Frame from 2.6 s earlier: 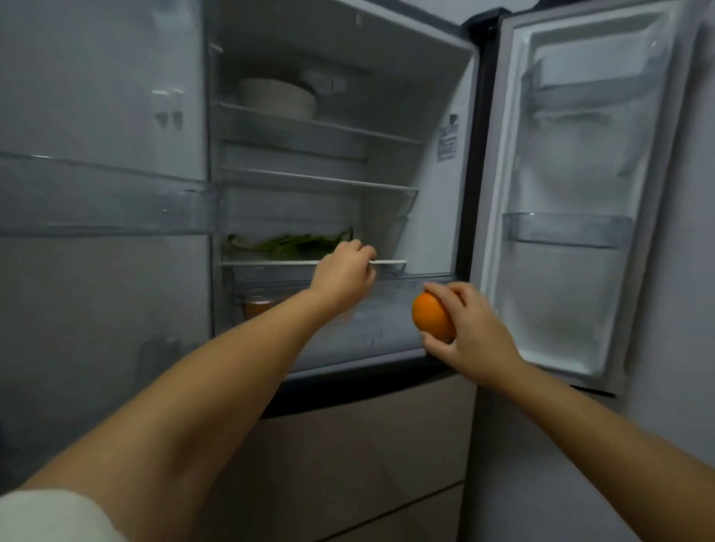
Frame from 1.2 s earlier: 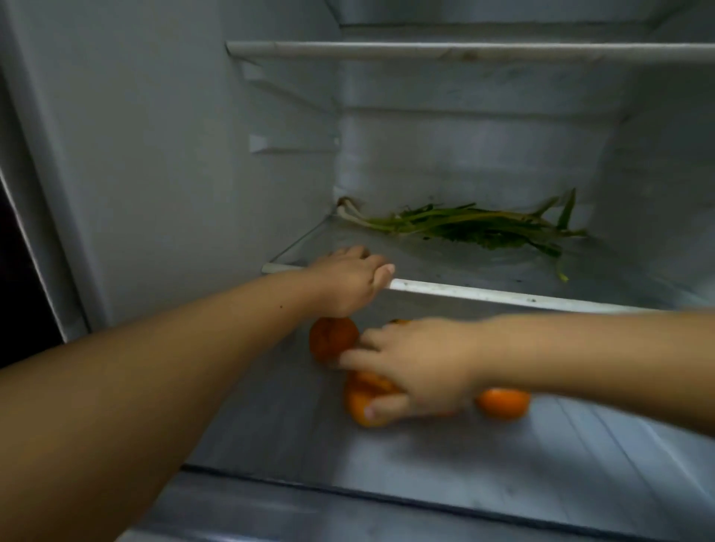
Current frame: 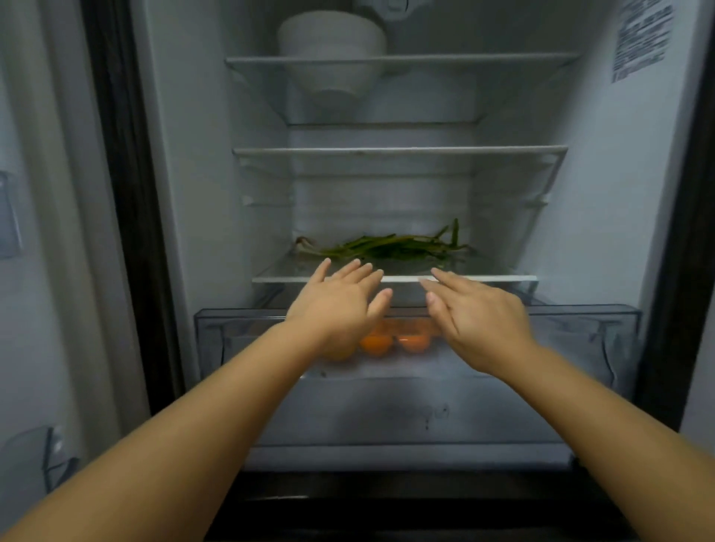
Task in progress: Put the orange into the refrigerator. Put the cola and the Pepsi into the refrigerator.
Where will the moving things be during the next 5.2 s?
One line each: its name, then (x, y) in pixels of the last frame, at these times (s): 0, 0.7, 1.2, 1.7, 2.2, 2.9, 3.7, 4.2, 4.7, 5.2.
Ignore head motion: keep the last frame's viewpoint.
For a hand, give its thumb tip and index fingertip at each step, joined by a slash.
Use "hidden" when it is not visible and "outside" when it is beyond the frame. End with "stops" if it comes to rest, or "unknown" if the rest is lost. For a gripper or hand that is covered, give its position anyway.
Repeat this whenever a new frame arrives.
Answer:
clear refrigerator drawer: (416, 378) (400, 330) (408, 331) (408, 331) hidden hidden hidden hidden hidden hidden
left hand: (388, 287)/(384, 264) (371, 271)/(372, 258) (378, 325)/(369, 331) outside unknown
right hand: (428, 288)/(416, 274) (407, 274)/(402, 263) (402, 322)/(396, 316) outside unknown

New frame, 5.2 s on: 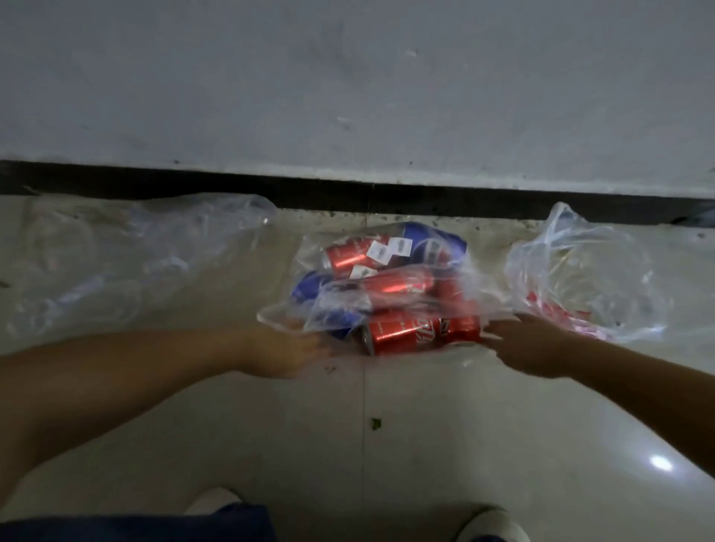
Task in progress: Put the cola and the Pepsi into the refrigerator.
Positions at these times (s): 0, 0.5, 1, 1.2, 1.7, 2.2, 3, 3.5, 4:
clear plastic bag of soda cans: (380, 296) (380, 280) (386, 272) (385, 273) (387, 297) (386, 302) (393, 300) (389, 292) (389, 292)
red Coca-Cola can: (397, 287) (397, 287) (397, 287) (397, 287) (397, 287) (397, 287) (397, 287) (393, 298) (380, 282)
red Coca-Cola can: (404, 332) (404, 332) (404, 332) (404, 332) (404, 332) (404, 332) (404, 332) (391, 361) (409, 333)
left hand: (309, 356)/(336, 344) (300, 285)/(304, 278) (343, 246)/(325, 227) (341, 234)/(333, 200) (340, 229)/(337, 242) (359, 243)/(351, 251) (361, 244)/(362, 219) (397, 325)/(385, 276) (404, 304)/(371, 267)
right hand: (495, 345)/(474, 326) (447, 284)/(446, 266) (420, 234)/(438, 211) (419, 232)/(432, 210) (438, 228)/(436, 223) (453, 237)/(458, 244) (458, 242)/(469, 219) (418, 370)/(395, 329) (407, 326)/(409, 292)

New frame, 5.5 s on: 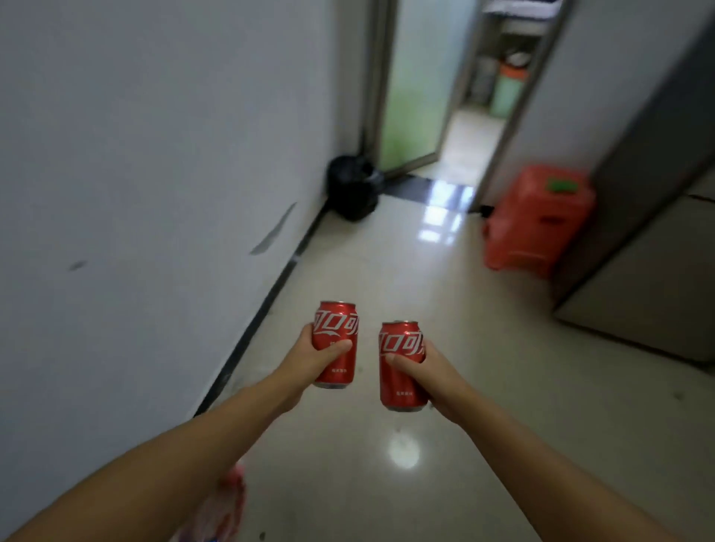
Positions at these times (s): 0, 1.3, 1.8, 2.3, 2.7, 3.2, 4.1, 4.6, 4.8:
red Coca-Cola can: (334, 344) outside outside outside outside outside hidden hidden hidden
red Coca-Cola can: (402, 365) outside outside outside outside outside hidden hidden hidden
left hand: (352, 342)/(334, 323) outside outside outside outside outside outside outside outside
right hand: (384, 363)/(388, 343) outside outside outside outside outside (574, 384)/(537, 371) (290, 505)/(267, 493) (219, 498)/(203, 490)

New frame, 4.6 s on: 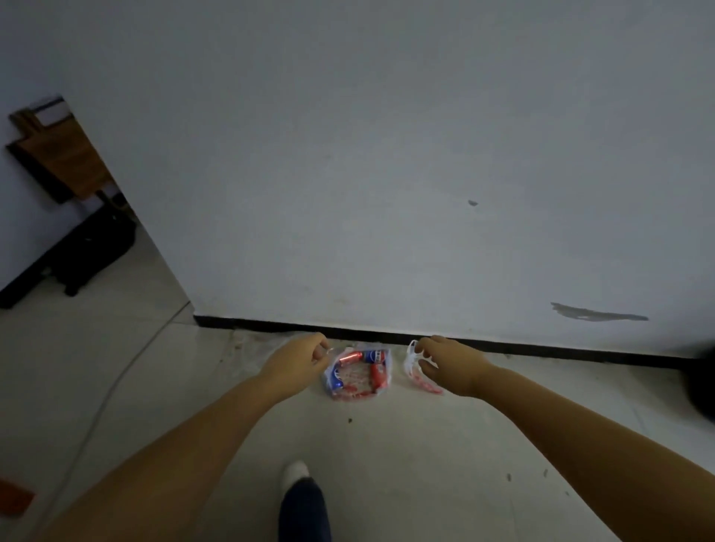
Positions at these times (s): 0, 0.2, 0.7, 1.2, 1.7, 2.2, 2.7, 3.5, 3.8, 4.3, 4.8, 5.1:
red Coca-Cola can: (350, 358) (350, 358) (350, 358) (351, 352) (349, 357) (350, 358) (350, 358) (350, 358) (348, 362) (351, 362) (355, 347) (374, 326)
red Coca-Cola can: (378, 377) (378, 377) (378, 377) (378, 377) (378, 377) (378, 377) (378, 377) (378, 377) (378, 377) (361, 395) (394, 365) (411, 361)
left hand: (328, 356)/(328, 351) (329, 319)/(329, 318) (348, 373)/(345, 377) (350, 360)/(353, 349) (349, 369)/(348, 369) (366, 353)/(365, 352) (353, 346)/(357, 352) (336, 397)/(338, 371) (348, 366)/(346, 359) (356, 374)/(347, 358) (367, 355)/(353, 348) (387, 337)/(377, 327)
right hand: (417, 358)/(415, 346) (397, 329)/(396, 322) (362, 375)/(361, 374) (374, 367)/(372, 363) (375, 385)/(377, 381) (388, 352)/(391, 351) (384, 359)/(382, 364) (378, 399)/(384, 389) (373, 377)/(365, 369) (370, 397)/(355, 383) (383, 364)/(393, 351) (396, 350)/(415, 348)

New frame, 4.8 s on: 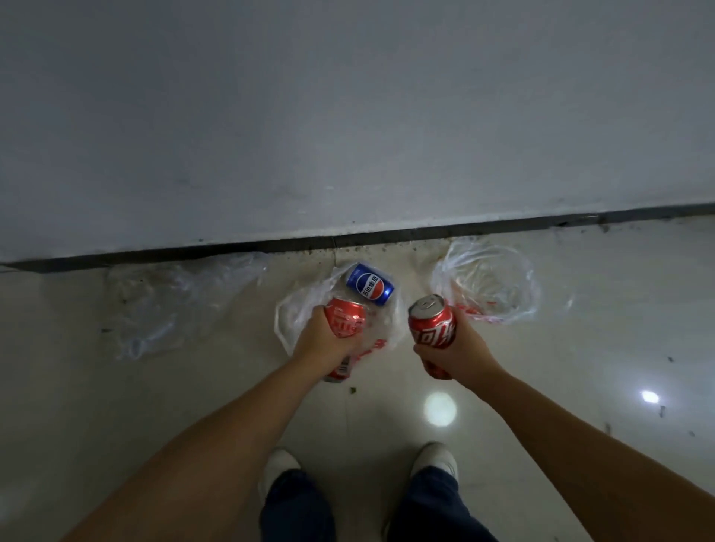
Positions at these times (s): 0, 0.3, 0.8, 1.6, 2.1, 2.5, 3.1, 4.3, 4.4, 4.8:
red Coca-Cola can: (342, 338) (419, 415) hidden hidden hidden hidden hidden hidden hidden hidden
red Coca-Cola can: (433, 336) outside hidden hidden hidden hidden hidden hidden hidden hidden
left hand: (372, 336)/(337, 312) (470, 409)/(413, 342) unknown
right hand: (414, 353)/(430, 311) (510, 453)/(553, 392) unknown

